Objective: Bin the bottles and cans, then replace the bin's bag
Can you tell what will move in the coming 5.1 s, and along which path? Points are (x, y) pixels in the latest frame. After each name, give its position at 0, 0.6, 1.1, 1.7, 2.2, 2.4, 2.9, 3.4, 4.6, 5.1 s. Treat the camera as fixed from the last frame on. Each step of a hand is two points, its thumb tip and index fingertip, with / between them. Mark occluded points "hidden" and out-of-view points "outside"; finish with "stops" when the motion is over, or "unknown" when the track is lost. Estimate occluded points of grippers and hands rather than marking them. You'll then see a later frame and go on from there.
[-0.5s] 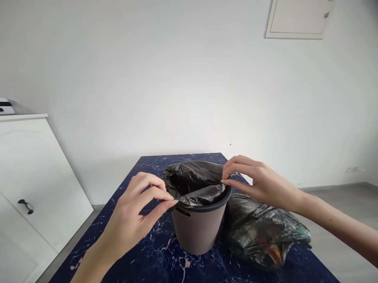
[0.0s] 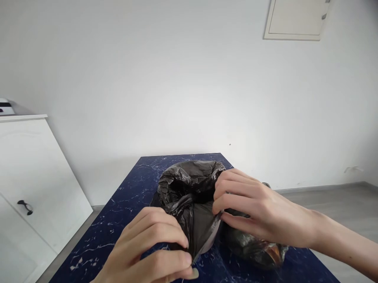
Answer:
small mauve waste bin: (202, 227) (202, 227) (202, 227) (202, 227) (202, 227) (202, 227) (202, 227) (202, 227) (223, 177) (228, 175)
empty black bin liner: (192, 200) (201, 206) (197, 206) (202, 202) (198, 197) (198, 199) (198, 199) (199, 200) (228, 159) (233, 159)
left hand: (186, 260)/(194, 268) (195, 226)/(195, 234) (183, 240)/(193, 225) (204, 192)/(200, 183) (197, 207)/(201, 195) (204, 197)/(205, 190) (198, 176)/(196, 178) (169, 159)/(177, 162) (161, 209)/(163, 205) (165, 213)/(166, 209)
right hand: (221, 212)/(216, 222) (223, 205)/(193, 201) (256, 210)/(253, 225) (248, 232)/(252, 246) (244, 250)/(224, 231) (251, 238)/(234, 228) (218, 163)/(232, 173) (223, 173)/(226, 174) (242, 156)/(247, 157) (247, 177)/(255, 172)

